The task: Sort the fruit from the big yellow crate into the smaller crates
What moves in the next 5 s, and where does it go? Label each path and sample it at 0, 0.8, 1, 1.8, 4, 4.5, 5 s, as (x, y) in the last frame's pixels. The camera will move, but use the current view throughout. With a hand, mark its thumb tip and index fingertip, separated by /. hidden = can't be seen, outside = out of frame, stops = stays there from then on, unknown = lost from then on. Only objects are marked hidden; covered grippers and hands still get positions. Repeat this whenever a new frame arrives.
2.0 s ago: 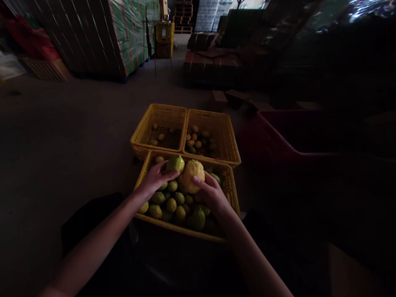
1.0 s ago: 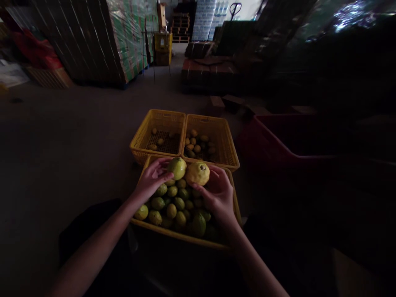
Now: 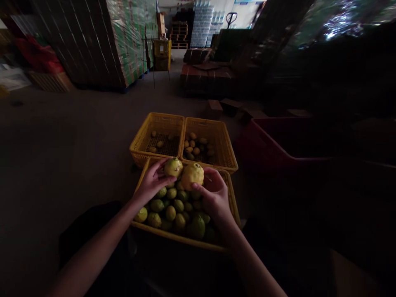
small yellow-green lemon: (173, 168) (173, 169) (174, 168) (163, 176) hidden hidden hidden
large yellow lemon: (192, 177) (192, 177) (193, 177) hidden (200, 157) hidden hidden
large dark green lemon: (197, 228) (197, 228) (197, 228) (197, 228) (197, 228) (197, 228) (207, 230)
left hand: (177, 178)/(173, 159) (177, 177)/(173, 158) (177, 175)/(172, 160) (163, 172)/(166, 166) (139, 205)/(138, 204) (144, 210)/(142, 207) (142, 210)/(139, 208)

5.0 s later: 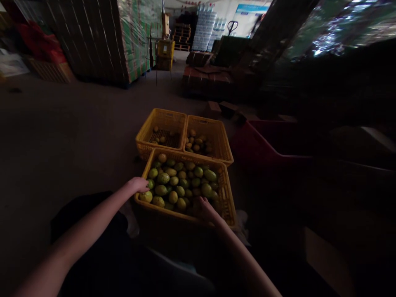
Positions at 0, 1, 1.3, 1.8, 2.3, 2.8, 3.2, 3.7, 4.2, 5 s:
large dark green lemon: (210, 207) (241, 205) (236, 205) (224, 195) (218, 193) (213, 191) (213, 174) (205, 170) (212, 169) (207, 165)
oblong light green lemon: hidden hidden hidden hidden hidden hidden (169, 164) (173, 167) (188, 167) (177, 160)
left hand: (149, 194)/(147, 191) (165, 185)/(159, 182) (159, 192)/(156, 182) (177, 198)/(176, 183) (178, 195)/(176, 182) (162, 204)/(163, 198) (173, 156)/(178, 165) (175, 153)/(183, 156) (189, 153)/(194, 162) (172, 149)/(182, 151)

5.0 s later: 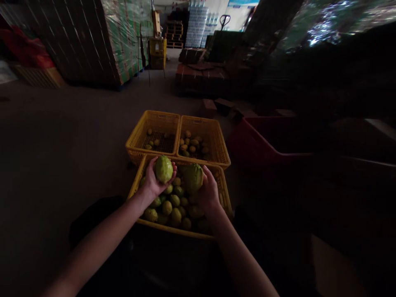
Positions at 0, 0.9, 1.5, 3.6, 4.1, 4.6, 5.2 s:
large dark green lemon: (193, 178) (193, 175) (183, 179) (195, 184) (193, 186) (186, 191) (189, 198)
oblong light green lemon: (163, 169) (168, 170) (165, 180) (170, 183) (166, 184) (158, 181) (165, 189)
left hand: (159, 157)/(169, 160) (165, 154)/(171, 161) (159, 169)/(169, 168) (174, 167)/(177, 172) (163, 170)/(167, 169) (152, 173)/(161, 170) (166, 172)/(173, 182)
right hand: (201, 166)/(195, 165) (180, 181)/(191, 165) (176, 182)/(188, 175) (197, 169)/(190, 173) (187, 194)/(197, 173) (189, 176)/(183, 178) (197, 181)/(185, 186)

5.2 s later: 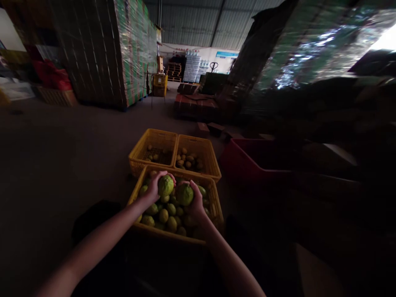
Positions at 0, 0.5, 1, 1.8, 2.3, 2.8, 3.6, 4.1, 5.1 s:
large dark green lemon: (184, 194) (189, 191) (195, 185) (195, 184) (179, 183) (192, 181) (195, 182) (197, 183) (167, 205)
oblong light green lemon: (165, 185) (166, 180) (166, 177) (168, 179) (172, 182) (175, 174) (174, 173) (174, 175) (147, 180)
left hand: (167, 171)/(172, 180) (162, 169)/(167, 168) (163, 165)/(170, 160) (165, 168)/(171, 162) (174, 170)/(179, 165) (173, 163)/(180, 164) (170, 162)/(177, 159) (171, 166)/(179, 160) (144, 174)/(149, 173)
right hand: (190, 180)/(181, 185) (199, 176)/(188, 181) (201, 177)/(194, 173) (202, 175)/(195, 171) (177, 180)/(181, 170) (181, 187)/(189, 172) (199, 171)/(193, 170) (204, 173)/(198, 170) (162, 211)/(164, 196)

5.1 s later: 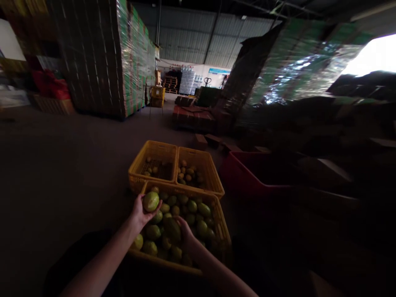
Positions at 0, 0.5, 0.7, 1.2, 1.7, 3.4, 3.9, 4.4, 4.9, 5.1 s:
oblong light green lemon: (150, 201) (138, 197) (140, 197) (139, 218) (196, 167) hidden hidden hidden hidden hidden
large bumpy green lemon: hidden hidden hidden hidden hidden hidden (203, 216) (223, 212) (209, 212) (204, 215)
small wrinkled green lemon: (153, 232) (153, 232) (153, 232) (153, 232) (153, 232) (153, 232) (153, 232) (162, 222) (170, 212) (169, 193)
left hand: (147, 194)/(152, 192) (133, 190)/(140, 187) (137, 189)/(143, 187) (140, 209)/(145, 210) (184, 154)/(180, 152) (166, 209)/(161, 208) (164, 219)/(161, 221) unknown

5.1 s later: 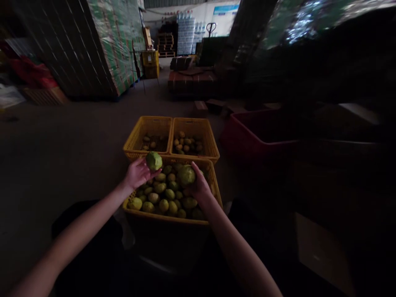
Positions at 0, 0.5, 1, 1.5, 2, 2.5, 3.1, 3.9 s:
large bumpy green lemon: (186, 176) (177, 176) (176, 171) (176, 165) (173, 164) (171, 163) (166, 167) (179, 167)
small wrinkled green lemon: (153, 161) (154, 173) (152, 168) (150, 164) (153, 162) (152, 160) (148, 164) (151, 165)
left hand: (146, 157)/(156, 157) (156, 159)/(161, 166) (153, 155)/(157, 162) (147, 159)/(155, 159) (149, 155)/(155, 155) (149, 153)/(154, 152) (144, 153)/(151, 156) (150, 156)/(157, 154)
right hand: (190, 163)/(187, 163) (181, 163)/(175, 165) (181, 157)/(174, 160) (181, 157)/(174, 160) (174, 159)/(174, 158) (169, 163)/(174, 158) (161, 173)/(167, 158) (185, 156)/(177, 157)

